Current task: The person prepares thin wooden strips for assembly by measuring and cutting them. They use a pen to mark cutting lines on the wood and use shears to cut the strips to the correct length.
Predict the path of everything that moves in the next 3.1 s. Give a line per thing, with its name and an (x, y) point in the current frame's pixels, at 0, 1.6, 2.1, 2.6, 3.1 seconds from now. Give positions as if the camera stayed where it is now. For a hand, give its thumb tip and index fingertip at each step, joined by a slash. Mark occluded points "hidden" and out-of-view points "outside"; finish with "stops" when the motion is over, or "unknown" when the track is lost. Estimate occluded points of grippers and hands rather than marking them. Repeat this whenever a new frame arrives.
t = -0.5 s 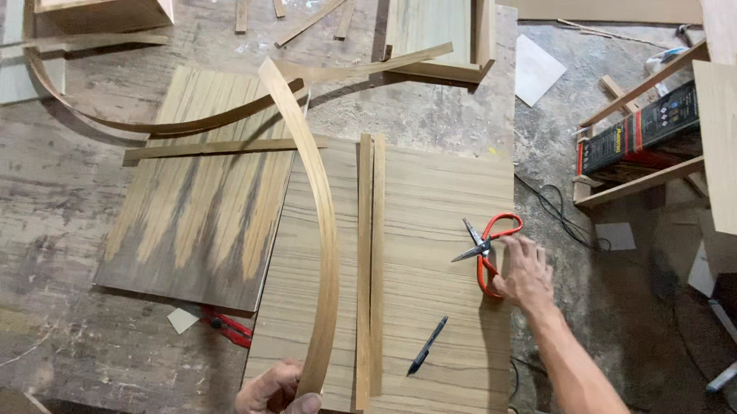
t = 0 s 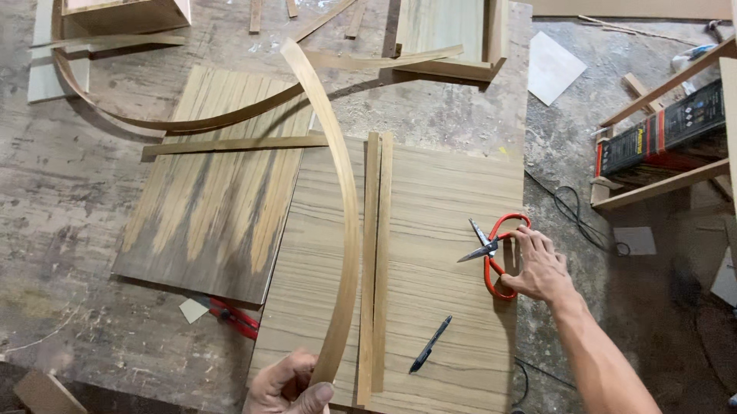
red-handled shears: (492, 250) (522, 365) (539, 378) outside outside
long curved light wood veneer strip: (340, 155) hidden hidden (357, 225) (425, 387)
right hand: (502, 279)/(511, 233) (518, 399)/(512, 364) (537, 409)/(531, 381) outside/(526, 410) outside

